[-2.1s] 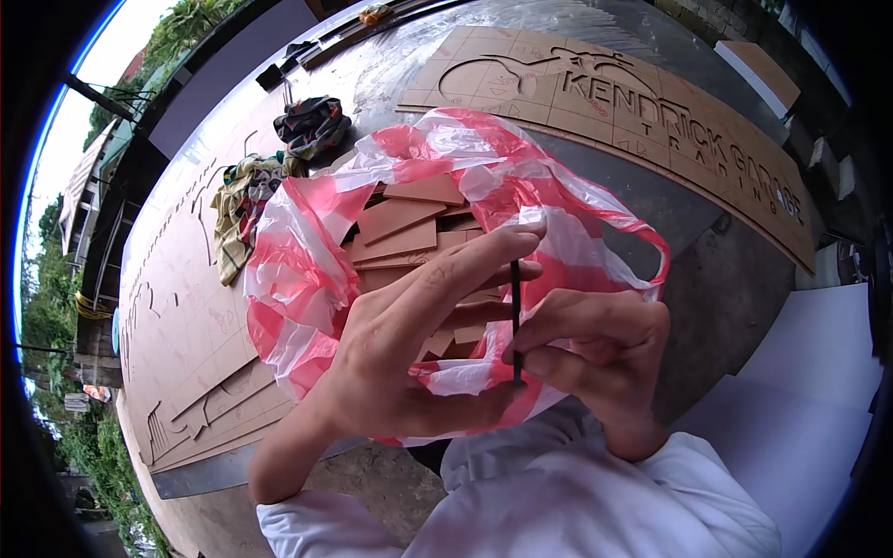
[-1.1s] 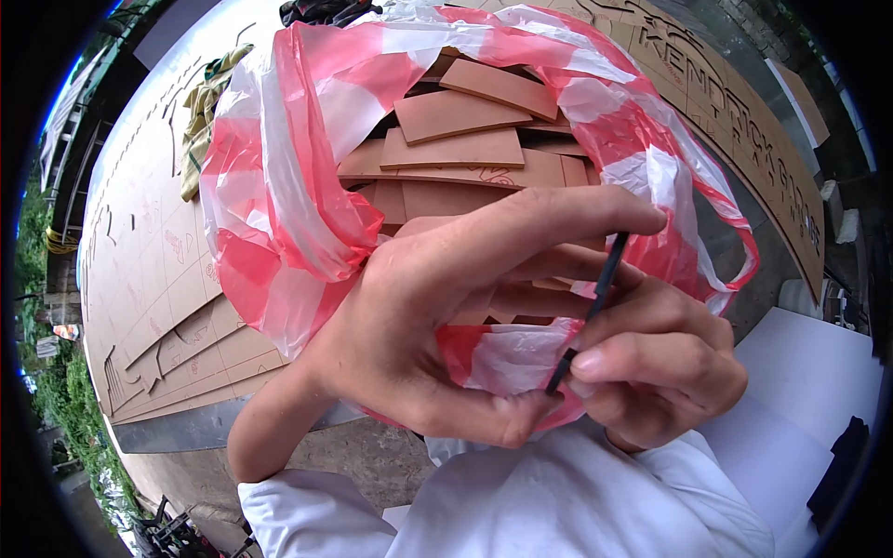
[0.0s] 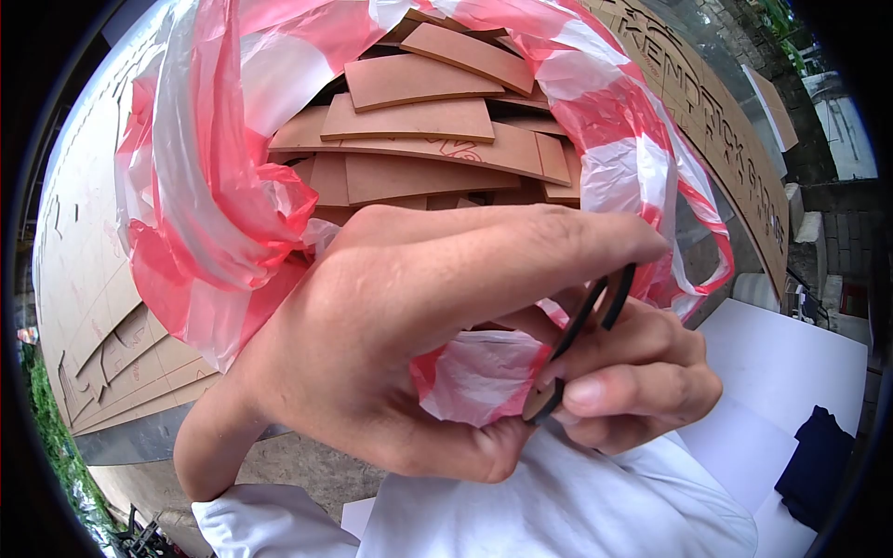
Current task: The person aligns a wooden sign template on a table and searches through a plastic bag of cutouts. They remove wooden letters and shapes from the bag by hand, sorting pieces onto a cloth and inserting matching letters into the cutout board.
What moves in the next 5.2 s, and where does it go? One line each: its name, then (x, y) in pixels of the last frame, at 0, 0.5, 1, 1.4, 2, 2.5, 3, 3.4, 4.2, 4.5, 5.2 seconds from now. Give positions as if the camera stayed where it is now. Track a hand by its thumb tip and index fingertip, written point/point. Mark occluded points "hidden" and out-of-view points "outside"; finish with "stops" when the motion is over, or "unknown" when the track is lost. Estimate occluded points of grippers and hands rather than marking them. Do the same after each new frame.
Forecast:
wooden letter C: (578, 335) (571, 339) (568, 338) (568, 337) (566, 337) (563, 337) (567, 343) (573, 345) (592, 346) (595, 349) (589, 339)
left hand: (532, 428)/(609, 229) (529, 409)/(627, 239) (528, 413)/(623, 238) (524, 411)/(622, 240) (537, 425)/(625, 244) (523, 415)/(624, 242) (531, 427)/(632, 247) (544, 415)/(638, 246) (542, 431)/(609, 251) (553, 433)/(613, 240) (511, 411)/(612, 221)
right hand: (554, 425)/(575, 391) (531, 400)/(561, 397) (530, 402)/(556, 399) (538, 401)/(553, 398) (535, 402)/(555, 399) (527, 399)/(545, 394) (567, 358)/(604, 333) (586, 347)/(633, 306) (619, 367)/(643, 314) (617, 352)/(654, 318) (629, 336)/(652, 308)

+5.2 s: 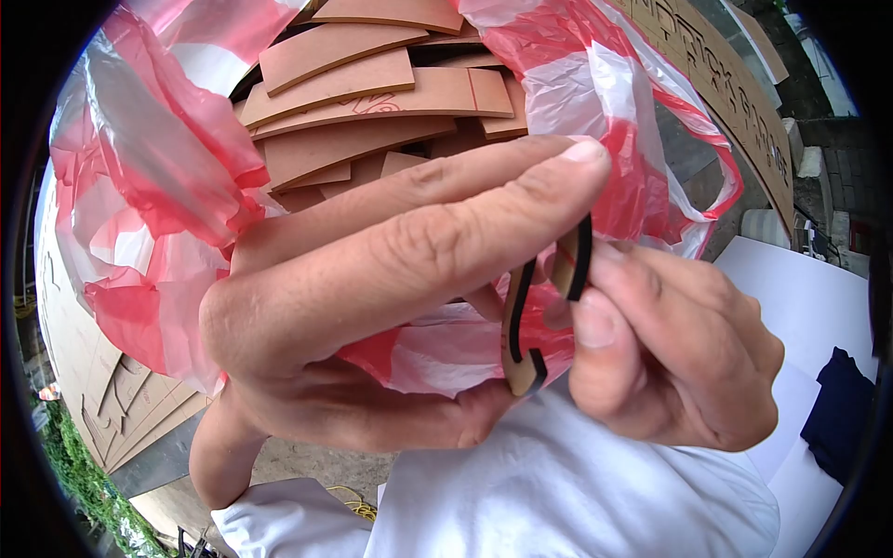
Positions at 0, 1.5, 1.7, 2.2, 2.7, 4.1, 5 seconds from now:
wooden letter C: (537, 300) (525, 336) (509, 351) (494, 370) (510, 370) (714, 59) (720, 70)
left hand: (469, 392)/(542, 138) (444, 467)/(440, 97) (338, 509)/(440, 126) (397, 523)/(526, 183) (455, 505)/(568, 218) (713, 75)/(710, 46) (718, 86)/(717, 60)
right hand: (595, 290)/(619, 249) (595, 277)/(618, 243) (623, 268)/(659, 253) (608, 298)/(633, 291) (539, 345)/(631, 246) (643, 124)/(621, 97) (634, 126)/(618, 97)

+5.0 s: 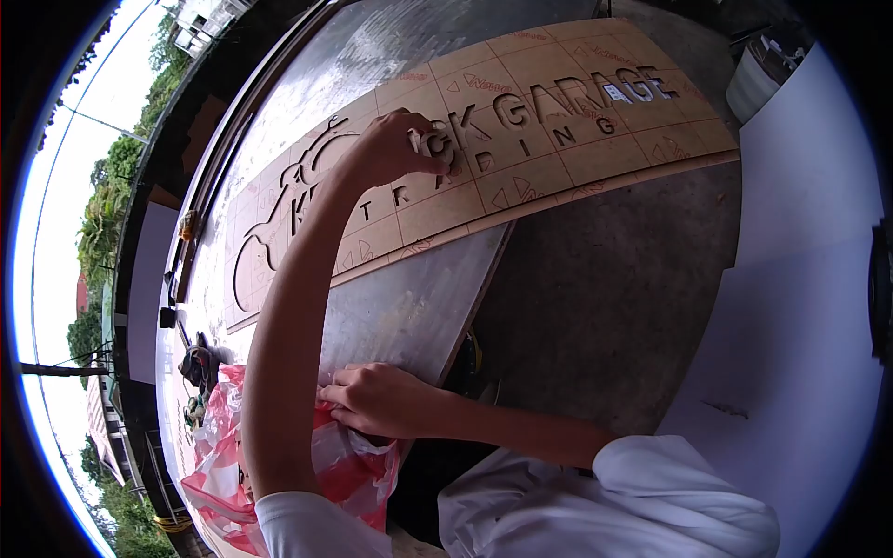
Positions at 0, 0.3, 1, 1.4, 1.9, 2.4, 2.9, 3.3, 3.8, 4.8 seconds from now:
wooden letter C: (435, 146) (439, 148) (427, 155) (427, 155) (442, 157) (424, 154) (393, 166) stops
red and white striped plastic bag of cutouts: (300, 460) (300, 460) (299, 462) (301, 464) (301, 464) (301, 464) (301, 464) (298, 465) (315, 458) (315, 445)
small stack of brown rectangular pieces: (251, 462) (251, 462) (251, 462) (251, 462) (251, 462) (251, 462) (251, 462) (251, 462) (251, 462) (255, 486)
brown rectangular piece: (244, 431) (244, 431) (244, 431) (244, 431) (244, 431) (244, 431) (244, 431) (244, 431) (244, 431) (224, 443)
left hand: (445, 173)/(433, 132) (446, 179)/(435, 131) (271, 491)/(254, 463) (287, 502)/(264, 469) (284, 499)/(263, 471) (285, 493)/(263, 465) (282, 489)/(253, 461) (271, 505)/(235, 471) (269, 489)/(230, 445) (260, 510)/(241, 482)
right hand: (337, 413)/(327, 394) (339, 412)/(336, 398) (336, 416)/(329, 394) (410, 226)/(412, 202) (428, 168)/(444, 154) (418, 154)/(421, 144) (384, 189)/(389, 173) (262, 495)/(255, 481) (263, 476)/(235, 439) (215, 442)/(200, 418)

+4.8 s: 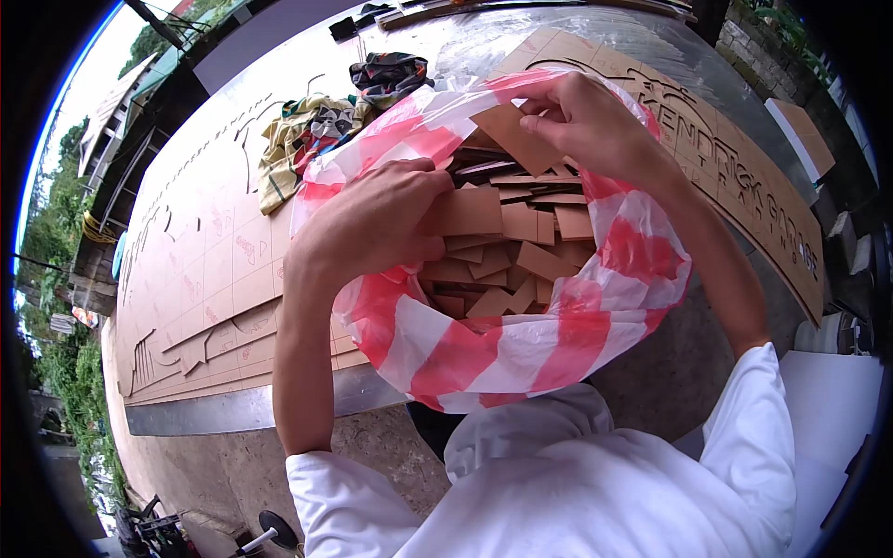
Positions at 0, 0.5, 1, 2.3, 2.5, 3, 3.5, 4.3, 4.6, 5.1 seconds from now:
red and white striped plastic bag of cutouts: (495, 244) (513, 254) stops
yellow child's shirt with green trim: (304, 144) (304, 144) (304, 144) (210, 210) (193, 225) (257, 269) (271, 288) (185, 319) (223, 311) (270, 301)
small stack of brown rectangular pieces: (465, 212) (323, 228) (342, 283) (168, 324) (158, 327) (221, 345) (218, 368) (66, 406) (124, 408) (220, 401)
brown rectangular piece: (516, 137) (465, 244) (358, 283) hidden hidden hidden hidden hidden hidden hidden
left hand: (424, 244)/(445, 191) (316, 279)/(346, 208) (361, 310)/(385, 260) unknown
right hand: (530, 124)/(522, 90) (487, 229)/(458, 152) (378, 262)/(349, 202) unknown

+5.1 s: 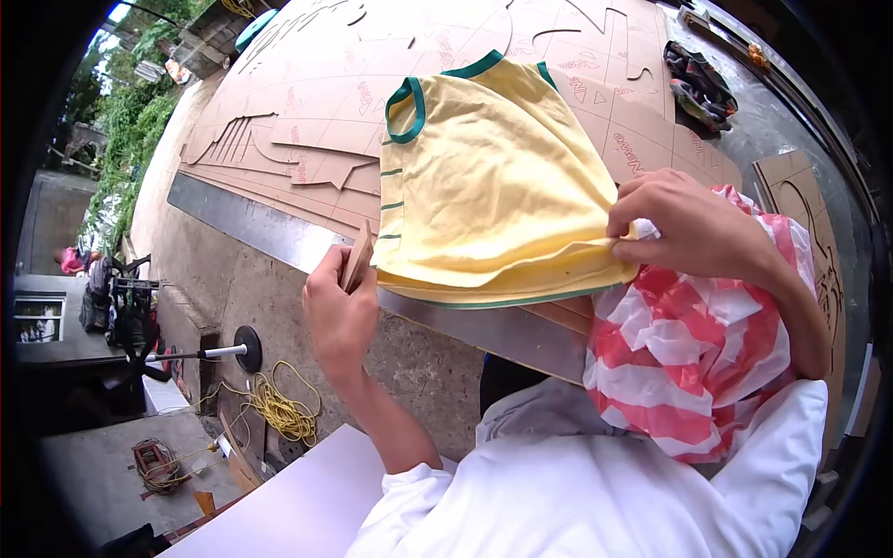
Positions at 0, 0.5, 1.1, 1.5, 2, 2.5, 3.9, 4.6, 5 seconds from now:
red and white striped plastic bag of cutouts: (694, 328) (686, 327) (701, 322) (705, 309) (712, 330) (719, 322) (698, 304) (698, 304) (703, 324)
small stack of brown rectangular pieces: (357, 258) (520, 161) (509, 155) (513, 161) stops
bunch of long brown strips: hidden hidden hidden hidden hidden (760, 328) (600, 379) (626, 244) (626, 244)
bunch of short brown offcuts: hidden hidden hidden hidden hidden hidden hidden (718, 282) (759, 315)
left hand: (366, 266)/(357, 266) (523, 194)/(492, 143) (528, 187)/(479, 139) (602, 264)/(578, 218) (672, 379)/(690, 343) (743, 324)/(755, 305) (524, 375)/(537, 291) (576, 175)/(557, 135) (768, 376)/(809, 329)
right hand: (626, 245)/(628, 228) (667, 322)/(648, 274) (750, 394)/(751, 330) (744, 267)/(737, 215) (736, 389)/(763, 322) (791, 372)/(818, 337) (728, 363)/(741, 312) (750, 323)/(752, 301) (781, 340)/(787, 317)

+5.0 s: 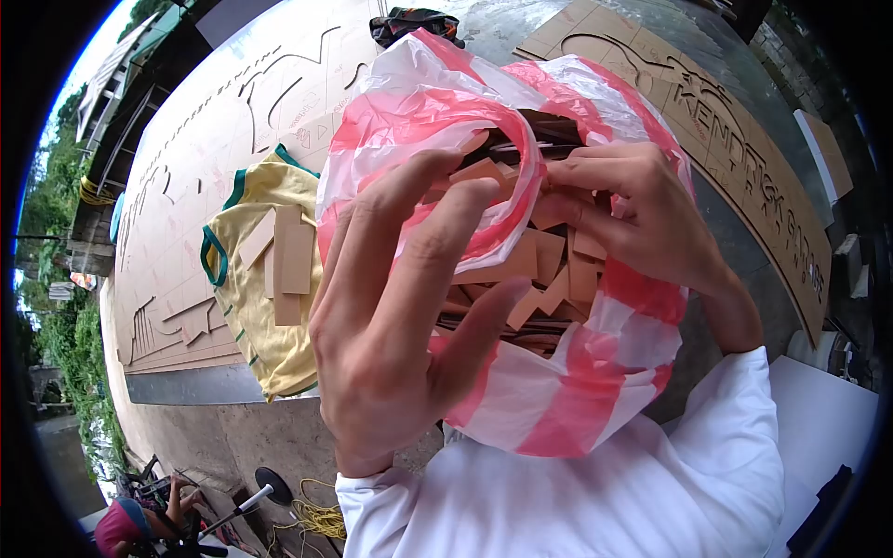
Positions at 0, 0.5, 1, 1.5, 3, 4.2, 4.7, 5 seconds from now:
red and white striped plastic bag of cutouts: (505, 248) (503, 249) (503, 249) (503, 249) (513, 237) (535, 223) stops
bunch of short brown offcuts: (537, 195) (557, 267) (229, 284) (280, 243) (288, 250) hidden hidden hidden
wooden letter A: hidden hidden hidden hidden hidden (681, 212) (717, 188) (587, 81)
left hand: (504, 277)/(477, 181) (536, 377)/(443, 266) (207, 309)/(210, 290) (270, 261)/(244, 261) (253, 274)/(239, 270) (629, 256)/(617, 258) (672, 208)/(652, 226) (582, 110)/(584, 125)
right hand: (560, 203)/(541, 174) (644, 286)/(632, 244) (529, 283)/(530, 255) (565, 278)/(532, 232) (568, 167)/(553, 138) (719, 249)/(744, 164) (796, 239)/(732, 124) (761, 270)/(681, 182)

